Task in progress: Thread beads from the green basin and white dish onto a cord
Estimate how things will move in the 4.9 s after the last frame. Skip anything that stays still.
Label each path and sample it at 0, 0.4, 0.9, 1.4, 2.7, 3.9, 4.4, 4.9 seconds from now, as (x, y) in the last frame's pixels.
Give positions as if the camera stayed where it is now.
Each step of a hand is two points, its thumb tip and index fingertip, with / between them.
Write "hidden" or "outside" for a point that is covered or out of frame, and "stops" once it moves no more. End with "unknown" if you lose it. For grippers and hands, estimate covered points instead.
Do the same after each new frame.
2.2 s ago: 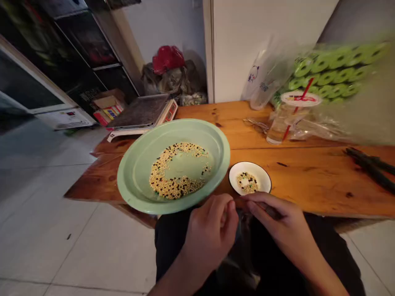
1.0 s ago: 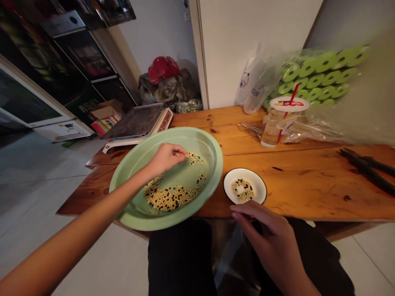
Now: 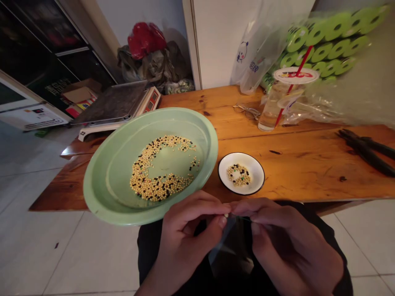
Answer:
thin beading cord: (241, 217) (241, 218) (235, 214) hidden (234, 203) hidden hidden hidden
left hand: (224, 217)/(240, 214) (222, 218)/(240, 216) (225, 218)/(236, 212) (221, 194)/(228, 195) (222, 200)/(221, 186) (220, 194)/(225, 193) (203, 200)/(206, 188) (180, 150)/(177, 147)
right hand: (251, 225)/(248, 226) (250, 225)/(244, 227) (239, 212)/(238, 219) (249, 189)/(248, 171) (245, 202)/(234, 198) (255, 188)/(250, 170) (238, 200)/(225, 198) (240, 194)/(234, 197)

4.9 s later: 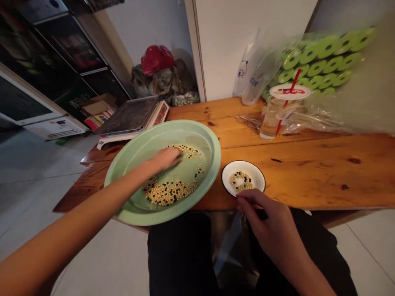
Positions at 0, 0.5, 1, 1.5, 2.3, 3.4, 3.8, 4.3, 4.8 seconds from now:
thin beading cord: hidden hidden (249, 211) (247, 218) hidden (250, 197) (252, 200) (252, 214) (249, 209)
left hand: (186, 158)/(184, 155) (188, 149)/(188, 152) (240, 208)/(238, 206) (243, 220)/(239, 215) (226, 198)/(233, 199) (190, 158)/(189, 154) (193, 158)/(193, 153) (235, 202)/(236, 199) (232, 205)/(237, 202)
right hand: (241, 198)/(236, 201) (241, 202)/(235, 205) (259, 214)/(257, 215) (253, 222)/(254, 228) (246, 198)/(236, 185) (246, 197)/(240, 199) (245, 197)/(237, 199) (263, 213)/(258, 216) (255, 216)/(254, 217)

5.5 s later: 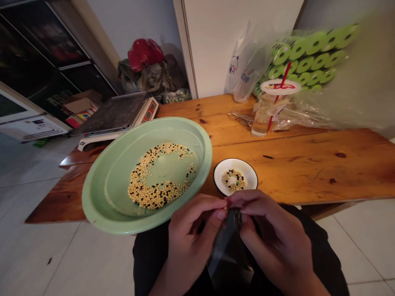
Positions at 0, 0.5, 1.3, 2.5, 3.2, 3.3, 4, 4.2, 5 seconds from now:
left hand: (223, 210)/(233, 207) (222, 213)/(223, 210) (221, 212)/(223, 211) (212, 198)/(218, 197) (206, 222)/(214, 225) (206, 220)/(213, 230) (158, 167)/(165, 180) (180, 156)/(176, 160) (187, 151)/(185, 155)
right hand: (243, 216)/(238, 220) (240, 210)/(240, 217) (241, 212)/(242, 221) (241, 195)/(228, 183) (222, 222)/(221, 237) (225, 222)/(226, 243) (257, 203)/(261, 229) (263, 188)/(258, 208) (256, 189)/(251, 206)

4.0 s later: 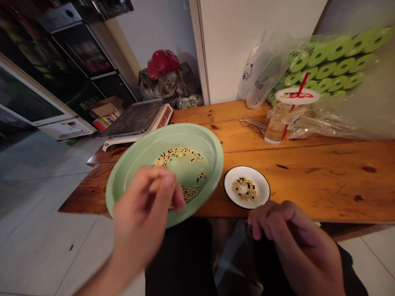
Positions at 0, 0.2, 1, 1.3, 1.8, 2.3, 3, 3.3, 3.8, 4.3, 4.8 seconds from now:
pinch of yellow beads: hidden hidden hidden (229, 210) (223, 219) (227, 222) (230, 218) (229, 218) (231, 217) (231, 222) (240, 216)
left hand: (176, 174)/(182, 185) (192, 161)/(188, 165) (199, 157)/(196, 160) (239, 215)/(232, 218) (231, 221)/(227, 221) (232, 225)/(230, 221) (237, 222)/(233, 219) (232, 221)/(231, 214) (233, 219)/(233, 214) (233, 227)/(232, 221) (230, 209)/(243, 217)
right hand: (269, 215)/(272, 242) (275, 201)/(269, 220) (268, 201)/(263, 217) (265, 218)/(266, 233) (249, 244)/(269, 264) (251, 243)/(265, 259) (251, 236)/(261, 252) (251, 237)/(261, 253) (252, 236)/(261, 252) (253, 239)/(261, 253) (247, 219)/(247, 229)

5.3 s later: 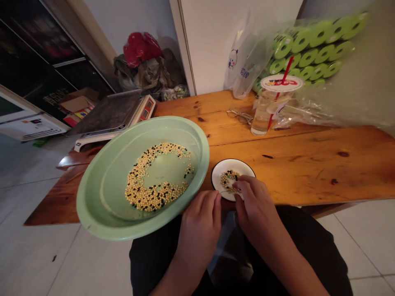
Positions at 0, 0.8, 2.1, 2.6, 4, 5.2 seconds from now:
thin beading cord: hidden hidden hidden (252, 244) (241, 243) (231, 230)
yellow bead: hidden hidden hidden (217, 229) (214, 239) (215, 228)
black bead: hidden hidden hidden (223, 235) (219, 247) hidden
left hand: (217, 198)/(223, 197) (171, 159)/(173, 164) unknown
right hand: (239, 194)/(229, 187) (236, 201)/(233, 205) (243, 203)/(242, 209) (261, 247)/(270, 265) (249, 241)/(251, 255) (240, 224)/(243, 239)

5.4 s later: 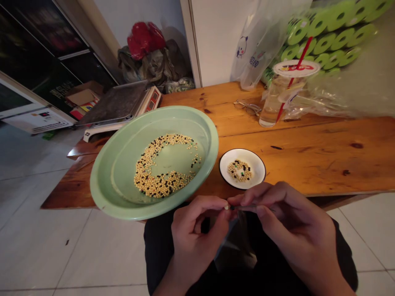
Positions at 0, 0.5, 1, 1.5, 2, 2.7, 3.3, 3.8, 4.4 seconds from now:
thin beading cord: (244, 208) (241, 201) hidden hidden hidden (236, 197) (242, 202) (240, 205) (276, 245)
small pale bead: hidden hidden hidden hidden hidden (224, 196) (232, 203) (246, 218) (269, 242)
left hand: (226, 212)/(231, 208) (225, 203)/(229, 201) (227, 195)/(234, 193) (228, 191)/(232, 186) (228, 193)/(232, 188) (221, 201)/(226, 198) (229, 206)/(236, 203) (229, 207)/(238, 206) (264, 245)/(277, 252)
right hand: (254, 204)/(261, 215) (248, 195)/(252, 202) (250, 182)/(246, 167) (260, 180)/(257, 164) (255, 186)/(247, 176) (243, 199)/(233, 197) (247, 211)/(246, 219) (245, 212)/(244, 218) (281, 247)/(290, 272)

